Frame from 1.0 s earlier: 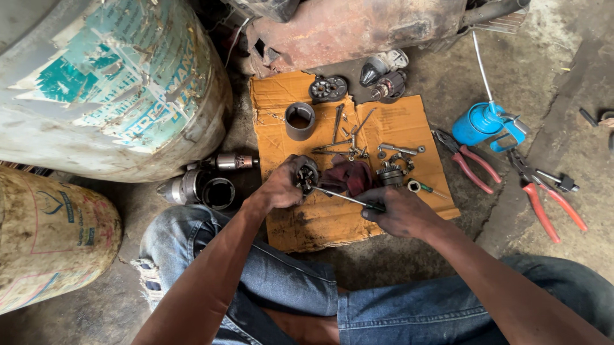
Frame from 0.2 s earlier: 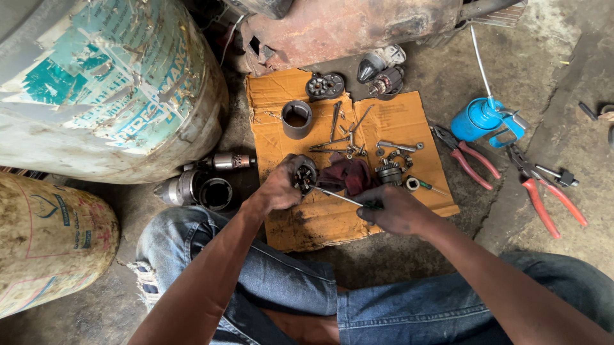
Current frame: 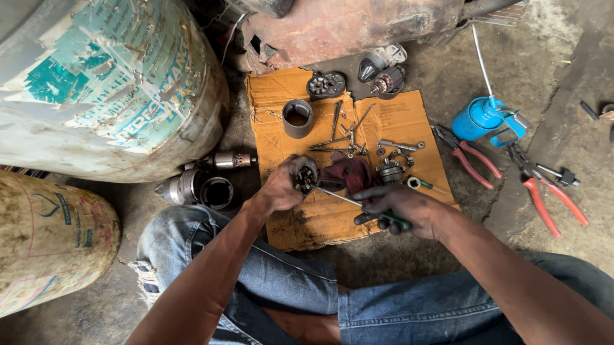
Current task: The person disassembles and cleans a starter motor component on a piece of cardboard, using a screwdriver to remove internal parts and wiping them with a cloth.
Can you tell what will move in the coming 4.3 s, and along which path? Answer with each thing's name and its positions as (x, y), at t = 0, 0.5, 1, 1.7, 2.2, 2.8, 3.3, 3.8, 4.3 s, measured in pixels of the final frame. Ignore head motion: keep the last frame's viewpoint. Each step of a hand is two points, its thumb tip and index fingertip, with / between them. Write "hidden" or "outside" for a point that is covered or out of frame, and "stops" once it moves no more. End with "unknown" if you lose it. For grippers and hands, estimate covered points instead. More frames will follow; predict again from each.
long green-handled screwdriver: (363, 206) (354, 206) (357, 203) (353, 213) (358, 205) (354, 216) stops
left hand: (290, 199)/(304, 158) (300, 195)/(308, 166) (302, 194)/(310, 172) (300, 196)/(311, 173) (298, 198)/(309, 171) (297, 201)/(309, 175) (293, 202)/(307, 170) (298, 200)/(309, 176) (294, 203)/(306, 173)
right hand: (367, 206)/(355, 197) (357, 208)/(356, 206) (359, 203)/(353, 183) (355, 216)/(354, 218) (373, 205)/(355, 195) (358, 215)/(355, 217) (355, 216)/(352, 223) stops

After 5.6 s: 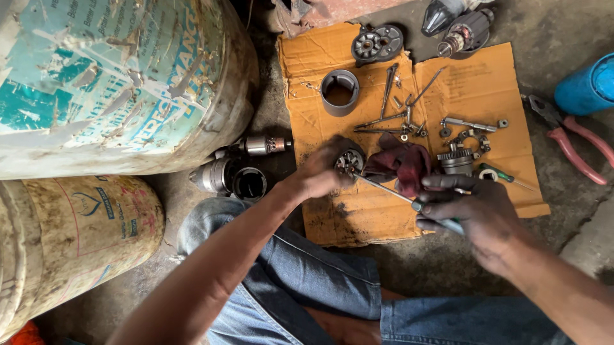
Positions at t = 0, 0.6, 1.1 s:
long green-handled screwdriver: (413, 203) (400, 217) (398, 208)
left hand: (349, 179)/(353, 142) (352, 149)/(351, 163) (351, 157)/(351, 159)
right hand: (433, 211)/(428, 189) (408, 222)/(412, 228) (405, 209)/(405, 224)

